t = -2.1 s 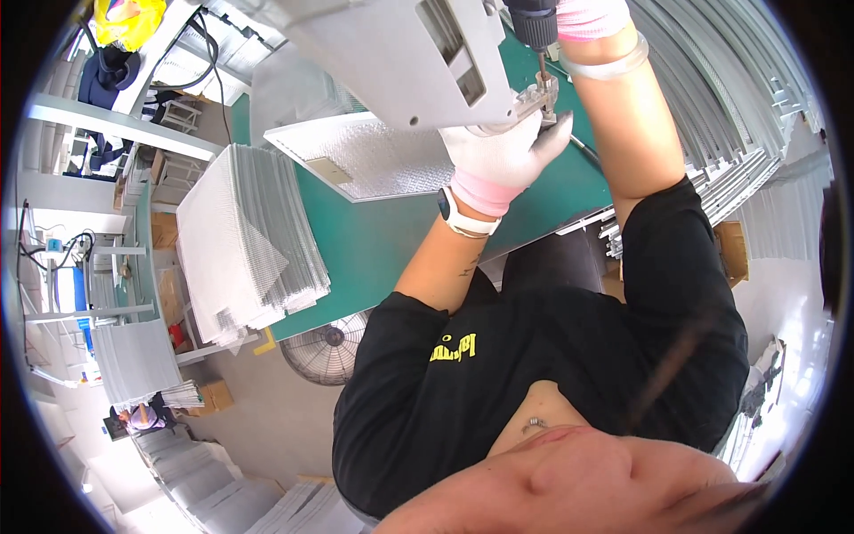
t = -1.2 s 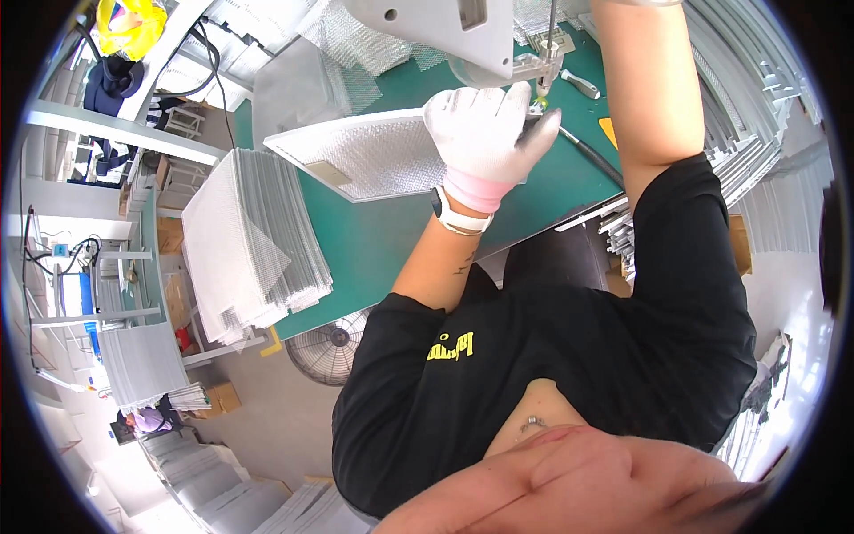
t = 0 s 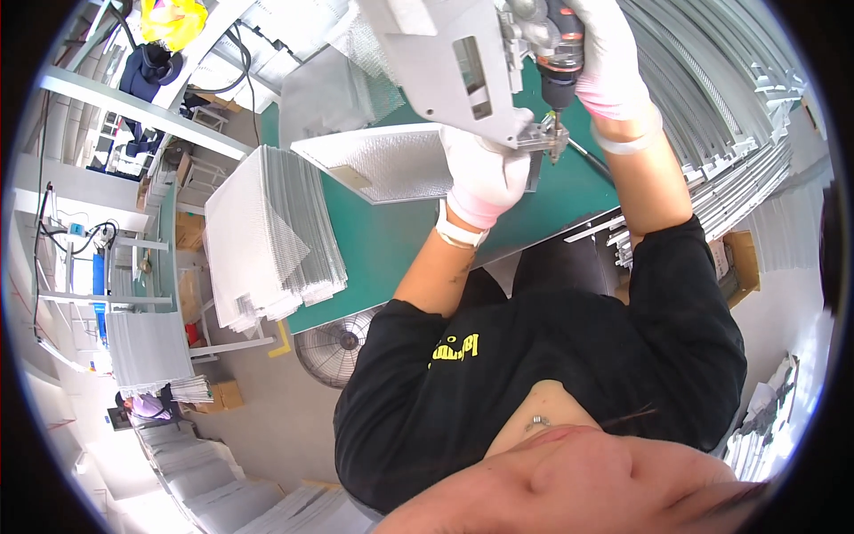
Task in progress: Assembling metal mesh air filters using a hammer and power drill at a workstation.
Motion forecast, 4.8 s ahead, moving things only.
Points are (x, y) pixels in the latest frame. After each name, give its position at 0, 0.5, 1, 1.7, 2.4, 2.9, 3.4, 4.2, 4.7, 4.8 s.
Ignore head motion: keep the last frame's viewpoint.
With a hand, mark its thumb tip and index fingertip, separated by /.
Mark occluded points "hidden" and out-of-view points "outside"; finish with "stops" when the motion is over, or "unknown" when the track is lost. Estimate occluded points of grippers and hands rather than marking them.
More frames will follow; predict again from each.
power drill with gray riveting attachment: (474, 53) (496, 59) (494, 68) (517, 66) (531, 81) (537, 91) (488, 55) (361, 66) (351, 105) (366, 121)
left hand: (508, 140)/(522, 116) (523, 149)/(528, 120) (515, 146)/(528, 123) (513, 149)/(518, 112) (491, 125)/(488, 102) (497, 129)/(499, 117) (541, 138)/(531, 115) (546, 128)/(542, 101) (545, 143)/(533, 134) (539, 140)/(526, 133)
right hand: outside outside outside outside (584, 41)/(562, 21) (659, 42)/(612, 2) unknown

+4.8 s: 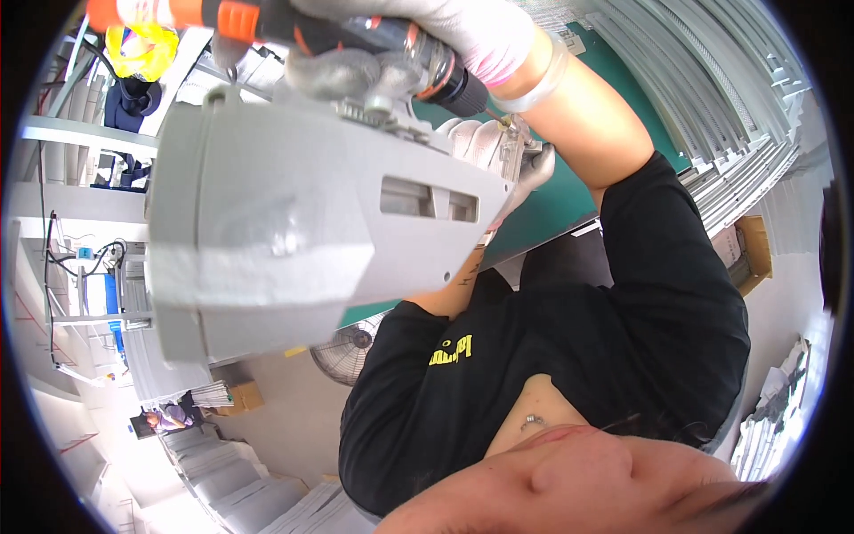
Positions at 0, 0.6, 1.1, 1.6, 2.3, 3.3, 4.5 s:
power drill with gray riveting attachment: (320, 180) (345, 144) (365, 129) (366, 121) (409, 133) (439, 128) (432, 196)
framed metal mesh filter: hidden hidden (443, 249) (428, 325) (428, 325) (457, 260) (546, 288)
left hand: (537, 142)/(522, 137) (543, 167)/(526, 143) (479, 328)/(487, 316) (417, 295)/(329, 223) (355, 155)/(296, 108) (409, 227)/(394, 218) (517, 286)/(513, 261)
right hand: outside/(253, 47) outside unknown

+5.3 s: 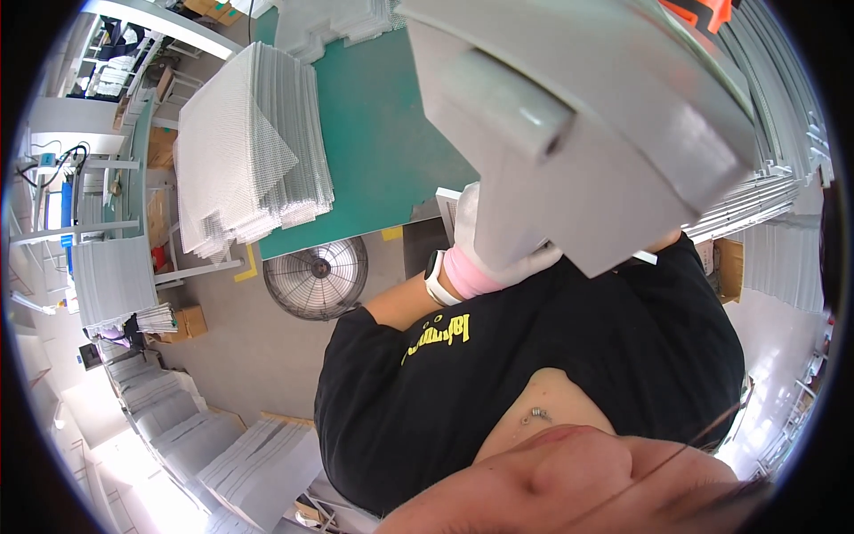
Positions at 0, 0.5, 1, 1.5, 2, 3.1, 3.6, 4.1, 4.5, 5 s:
power drill with gray riveting attachment: (587, 120) (626, 15) (706, 18) stops
framed metal mesh filter: (451, 211) (551, 220) (489, 169) (493, 165) (494, 169) (685, 88) hidden hidden hidden hidden
black-handled hammer: (624, 119) (624, 119) (624, 119) (482, 96) (433, 103) hidden (622, 110) stops
left hand: (555, 246)/(560, 206) (536, 199)/(531, 169) (399, 95)/(392, 79) (433, 268)/(451, 255) (435, 274)/(437, 246) (332, 198)/(285, 175) (207, 173)/(200, 165) (268, 198)/(229, 189) (253, 205)/(210, 213) (254, 201)/(207, 219)
right hand: (722, 9)/outside outside (697, 39)/(711, 6) (524, 125)/(504, 92) (467, 123)/(441, 97) unknown

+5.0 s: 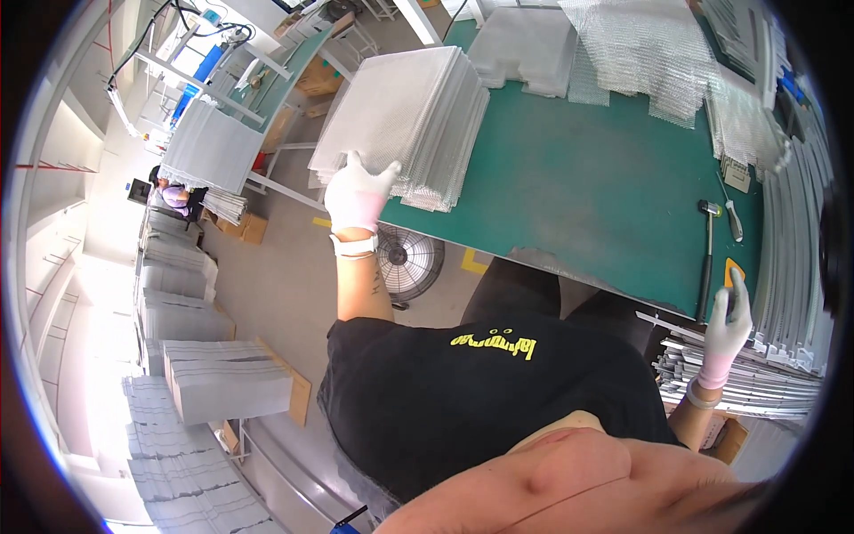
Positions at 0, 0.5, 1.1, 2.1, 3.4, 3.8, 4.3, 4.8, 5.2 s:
notched silver mesh sheets: (383, 113) (381, 116) (385, 134) (588, 228) (585, 207) stops
coarse corrugated mesh sheet: hidden hidden hidden hidden hidden hidden (628, 65) (610, 24) (568, 59)
left hand: (399, 166)/(350, 155) (388, 167)/(339, 151) (393, 211)/(365, 189) (513, 238)/(515, 222) (543, 238)/(532, 199) (541, 238)/(534, 202) (581, 83)/(556, 66) (550, 23)/(549, 13) (491, 81)/(491, 69)
right hand: (726, 290)/(734, 265) (682, 276)/(687, 252) (474, 119)/(443, 141) (636, 258)/(656, 233) (619, 258)/(642, 229) (618, 261)/(639, 236) (713, 83)/(726, 71) (720, 57)/(718, 44) (716, 67)/(726, 61)

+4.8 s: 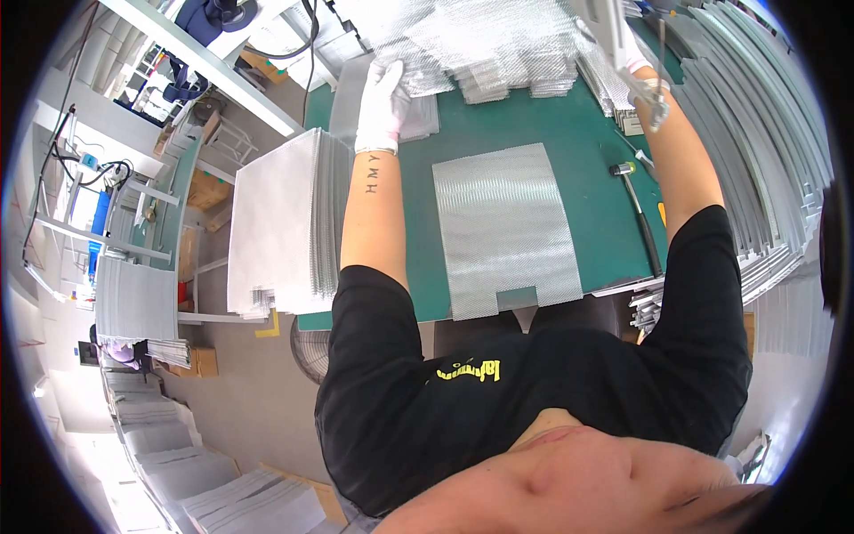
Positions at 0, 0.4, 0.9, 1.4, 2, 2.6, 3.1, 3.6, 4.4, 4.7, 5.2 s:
coarse corrugated mesh sheet: (460, 40) (429, 98) (461, 206) (500, 222) (499, 231) stops
fine gray mesh sheet: hidden hidden hidden hidden hidden (377, 114) (374, 92) (359, 103) (366, 113) (392, 107) (426, 190)
left hand: (399, 66)/(395, 54) (360, 155)/(356, 142) (438, 305)/(424, 294) (468, 282)/(445, 268) (469, 285)/(445, 269) (474, 283)/(467, 251) unknown
right hand: (582, 18)/(575, 5) (579, 29)/(587, 17) (566, 277)/(585, 216) (571, 265)/(578, 230) (562, 271)/(566, 241) (465, 191)/(467, 177) (407, 107)/(421, 86) (350, 43)/(339, 26) (428, 90)/(419, 64) (420, 94)/(427, 84) (546, 141)/(537, 112)

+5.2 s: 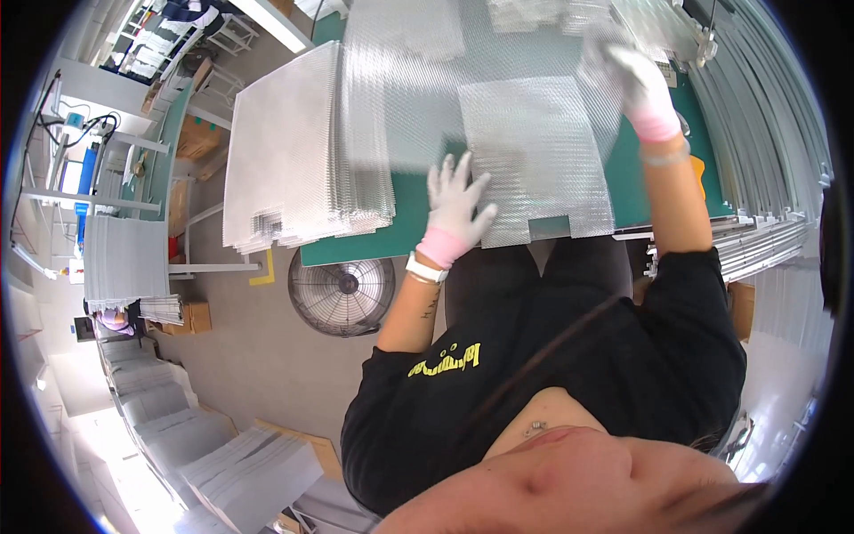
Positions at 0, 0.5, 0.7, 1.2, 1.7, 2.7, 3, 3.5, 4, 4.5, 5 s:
fine gray mesh sheet: (480, 87) (522, 156) (537, 165) (538, 154) (533, 153) (542, 136) (542, 136) (542, 136) hidden hidden hidden
coarse corrugated mesh sheet: hidden hidden hidden hidden hidden outside (529, 45) (531, 158) (528, 142) (527, 147) (535, 156)
left hand: (493, 209)/(481, 175) (484, 217)/(456, 185) (489, 201)/(446, 164) (496, 191)/(461, 152) (495, 195)/(458, 157) (496, 176)/(480, 138) (563, 173)/(554, 136) (501, 230)/(454, 185) (508, 194)/(477, 156) (507, 193)/(478, 159) (507, 206)/(500, 166)
right hand: (600, 62)/(593, 32) (607, 174)/(615, 125) (601, 211)/(621, 154) (588, 211)/(601, 172) (586, 213)/(597, 177) (666, 3)/(696, 0) (579, 162)/(645, 100) (608, 215)/(634, 156) (590, 182)/(604, 141) (585, 184)/(596, 152) (648, 70)/(668, 54)

